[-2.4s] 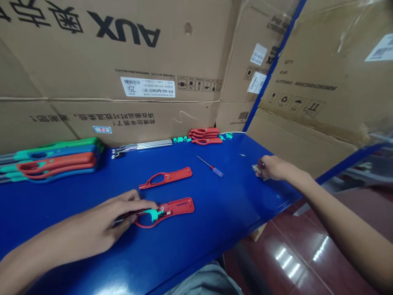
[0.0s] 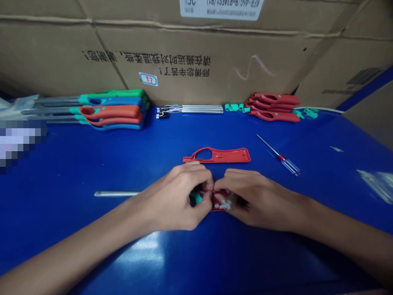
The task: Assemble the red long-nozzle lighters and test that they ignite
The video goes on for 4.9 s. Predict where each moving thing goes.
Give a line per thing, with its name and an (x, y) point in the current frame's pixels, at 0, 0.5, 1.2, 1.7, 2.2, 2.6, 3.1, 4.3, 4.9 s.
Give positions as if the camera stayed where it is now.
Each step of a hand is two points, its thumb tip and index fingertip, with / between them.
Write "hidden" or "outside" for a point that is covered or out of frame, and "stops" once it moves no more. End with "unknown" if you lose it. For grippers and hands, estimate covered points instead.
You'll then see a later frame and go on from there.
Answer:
clear plastic gas tank: (231, 202) (232, 191) stops
right hand: (222, 198)/(218, 200) (231, 194)/(223, 194) (228, 196)/(225, 202) (231, 197)/(227, 202) (230, 198)/(225, 200) (230, 197)/(223, 199) (230, 197)/(223, 199) (229, 195)/(220, 198) (229, 195)/(215, 192)

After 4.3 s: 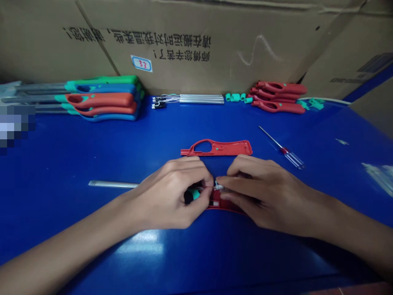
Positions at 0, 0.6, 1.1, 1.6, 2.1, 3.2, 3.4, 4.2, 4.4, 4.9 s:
clear plastic gas tank: (230, 188) (232, 186) (233, 184) (234, 184) (233, 187) (232, 187) (231, 188) (228, 197) stops
left hand: (206, 188)/(212, 196) (207, 189)/(213, 194) (212, 189)/(215, 191) (208, 191)/(212, 188) (207, 188)/(212, 196) (212, 190)/(217, 193) (213, 189)/(219, 194) (213, 197)/(217, 204) (213, 202)/(218, 205) (212, 206)/(220, 206)
right hand: (229, 190)/(219, 193) (229, 190)/(214, 187) (227, 192)/(217, 185) (227, 192)/(222, 187) (226, 194)/(220, 191) (226, 191)/(221, 194) (229, 194)/(223, 196) (229, 204)/(223, 206) (229, 204)/(224, 207) (231, 205)/(226, 209)

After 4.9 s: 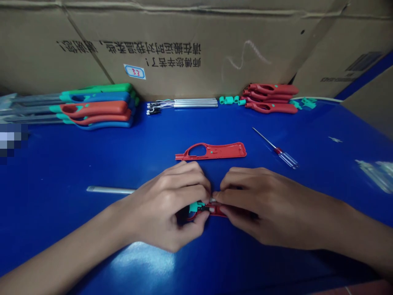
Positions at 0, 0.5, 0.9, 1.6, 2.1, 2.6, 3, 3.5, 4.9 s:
red long-nozzle lighter body: (201, 206) (201, 205) (200, 204) (203, 209) (203, 207) (202, 208) (202, 208) (199, 206) (197, 189)
clear plastic gas tank: (222, 201) (222, 198) (219, 197) (221, 198) (221, 198) (220, 198) (220, 199) (227, 200) (222, 182)
left hand: (206, 210)/(214, 211) (207, 209)/(212, 204) (202, 208)/(207, 204) (198, 196)/(206, 202) (197, 191)/(211, 206) (194, 199)/(200, 200) (188, 201)/(196, 205) (188, 219)/(190, 207) (190, 201)/(196, 186)
right hand: (225, 208)/(221, 213) (226, 203)/(226, 214) (226, 205)/(228, 215) (227, 204)/(232, 216) (226, 206)/(228, 216) (227, 206)/(230, 216) (228, 207)/(234, 216) (234, 207)/(232, 211) (232, 162)/(223, 159)

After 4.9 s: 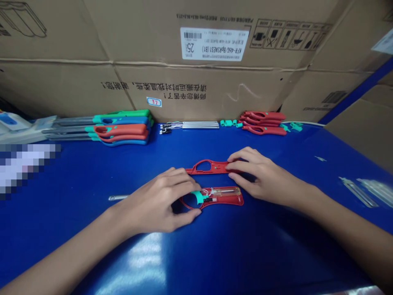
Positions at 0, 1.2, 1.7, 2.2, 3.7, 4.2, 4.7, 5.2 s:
red long-nozzle lighter body: (204, 197) (202, 197) (203, 196) (202, 196) (204, 189) stops
red lighter cover half: (214, 168) (210, 195) (211, 195) (210, 195) (216, 195) stops
left hand: (198, 208)/(203, 195) (179, 197)/(182, 196) (179, 197)/(178, 196) (179, 198)/(177, 198) (187, 175)/(196, 176) (185, 178)/(193, 178) stops
right hand: (233, 176)/(225, 173) (228, 204)/(223, 198) (228, 201)/(226, 198) (226, 202)/(223, 198) (221, 211)/(204, 186) (216, 210)/(205, 190) (216, 209)/(205, 192) (220, 212)/(204, 189)

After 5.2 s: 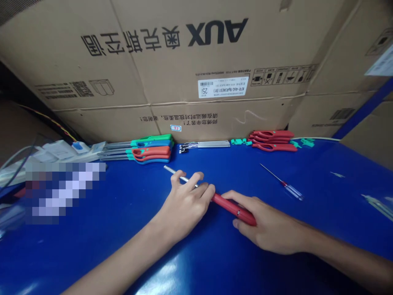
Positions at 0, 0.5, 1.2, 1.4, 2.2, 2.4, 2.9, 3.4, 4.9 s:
red long-nozzle lighter body: (221, 202) (226, 195) (229, 203) (231, 203) (228, 204) (229, 203) (238, 189) (243, 179) (246, 231)
red lighter cover half: (232, 208) (234, 195) (238, 203) (239, 203) (236, 203) (236, 202) (254, 189) (254, 182) (266, 250)
green nozzle collar: hidden hidden (252, 143) (248, 141) (219, 198) (210, 185) (180, 154) (181, 159) (184, 165)
left hand: (205, 191)/(212, 191) (207, 195)/(210, 193) (210, 195)/(209, 200) (210, 197)/(211, 198) (214, 201)/(221, 196) (205, 191)/(207, 187) (178, 162)/(177, 158) (178, 164)/(179, 160) (185, 165)/(189, 161)
right hand: (236, 223)/(220, 202) (239, 192)/(231, 191) (252, 147)/(253, 141) (242, 146)/(244, 140) (219, 203)/(218, 194) (219, 209)/(214, 192) (230, 190)/(229, 190) (236, 179)/(237, 179) (227, 212)/(230, 209)

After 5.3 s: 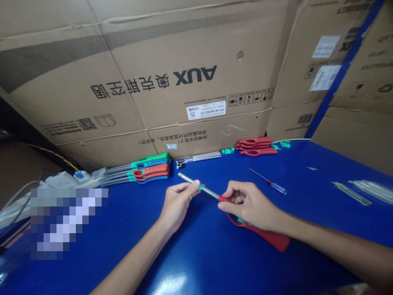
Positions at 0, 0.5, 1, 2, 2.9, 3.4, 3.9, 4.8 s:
red long-nozzle lighter body: (238, 215) (235, 212) (210, 190) (211, 189) (210, 194) (208, 194) (210, 190) (210, 196)
red lighter cover half: (254, 227) (249, 223) (219, 193) (224, 196) (222, 198) (217, 198) (223, 193) (223, 200)
green nozzle collar: (200, 187) (207, 191) (187, 178) (191, 182) (192, 184) (191, 184) (191, 177) (194, 189)
left hand: (200, 182)/(201, 185) (213, 193)/(210, 187) (193, 177)/(191, 178) (197, 184)/(197, 180) (198, 183)/(197, 185) (199, 186)/(197, 186) (195, 178)/(195, 177) (198, 181)/(185, 202)
right hand: (217, 207)/(228, 204) (217, 208)/(219, 196) (224, 204)/(221, 193) (222, 186)/(219, 201) (224, 207)/(218, 193) (221, 201)/(214, 197) (222, 201)/(217, 188) (224, 206)/(222, 200)

